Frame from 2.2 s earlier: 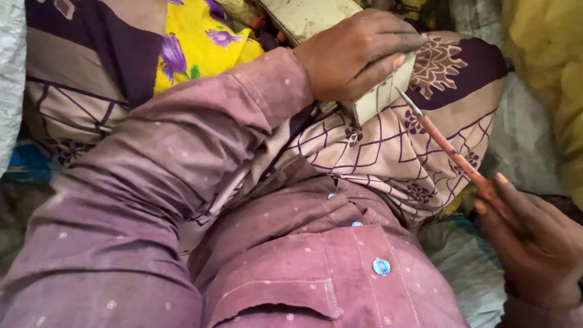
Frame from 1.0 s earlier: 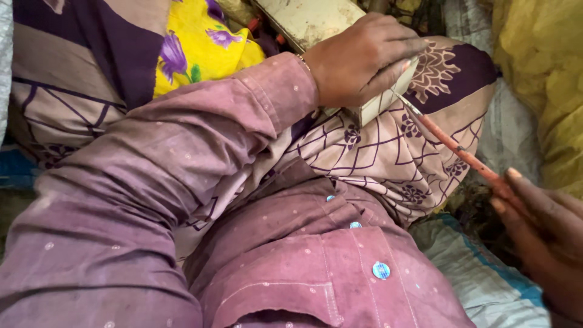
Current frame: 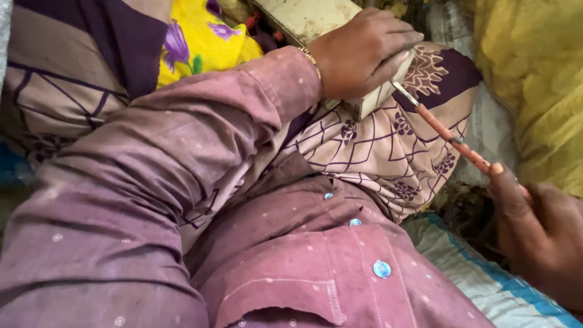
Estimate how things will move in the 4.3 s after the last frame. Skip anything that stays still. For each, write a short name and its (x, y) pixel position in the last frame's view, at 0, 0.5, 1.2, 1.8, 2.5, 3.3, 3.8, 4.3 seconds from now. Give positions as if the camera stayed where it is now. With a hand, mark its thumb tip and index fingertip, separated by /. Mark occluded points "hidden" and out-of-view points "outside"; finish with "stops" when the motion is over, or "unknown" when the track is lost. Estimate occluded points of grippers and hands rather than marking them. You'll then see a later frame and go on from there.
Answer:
long red-handled screwdriver: (463, 149) (461, 150) (463, 146) (441, 164) (431, 168) (432, 157) (430, 154) (412, 154)
left hand: (399, 62)/(416, 38) (403, 65)/(420, 41) (410, 67)/(426, 38) (402, 73)/(419, 33) (404, 80)/(426, 36) (408, 85)/(415, 43) (410, 88)/(415, 39) unknown
right hand: (505, 202)/(501, 175) (499, 197)/(486, 163) (489, 188)/(487, 152) (470, 207)/(467, 178) (465, 200)/(449, 183) (461, 183)/(445, 169) (454, 188)/(449, 156) (429, 184)/(427, 160)

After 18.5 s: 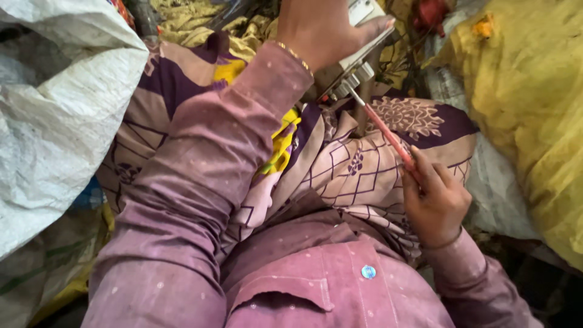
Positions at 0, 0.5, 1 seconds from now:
right hand: (407, 175)/(416, 154) (411, 169)/(409, 161) (386, 171)/(403, 161)

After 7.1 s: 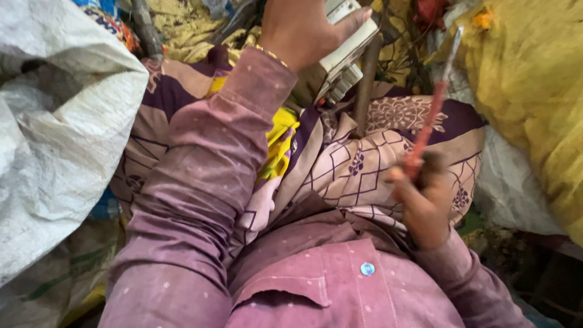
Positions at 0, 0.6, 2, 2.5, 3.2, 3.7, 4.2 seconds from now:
long red-handled screwdriver: (432, 111) (393, 38) (392, 117) (390, 117) (404, 119) (403, 118) (397, 118)
right hand: (392, 171)/(405, 161) (330, 85)/(334, 92) (409, 166)/(405, 143) (408, 166)/(406, 140) (438, 152)/(417, 153) (420, 158)/(431, 130) (424, 160)/(404, 158)

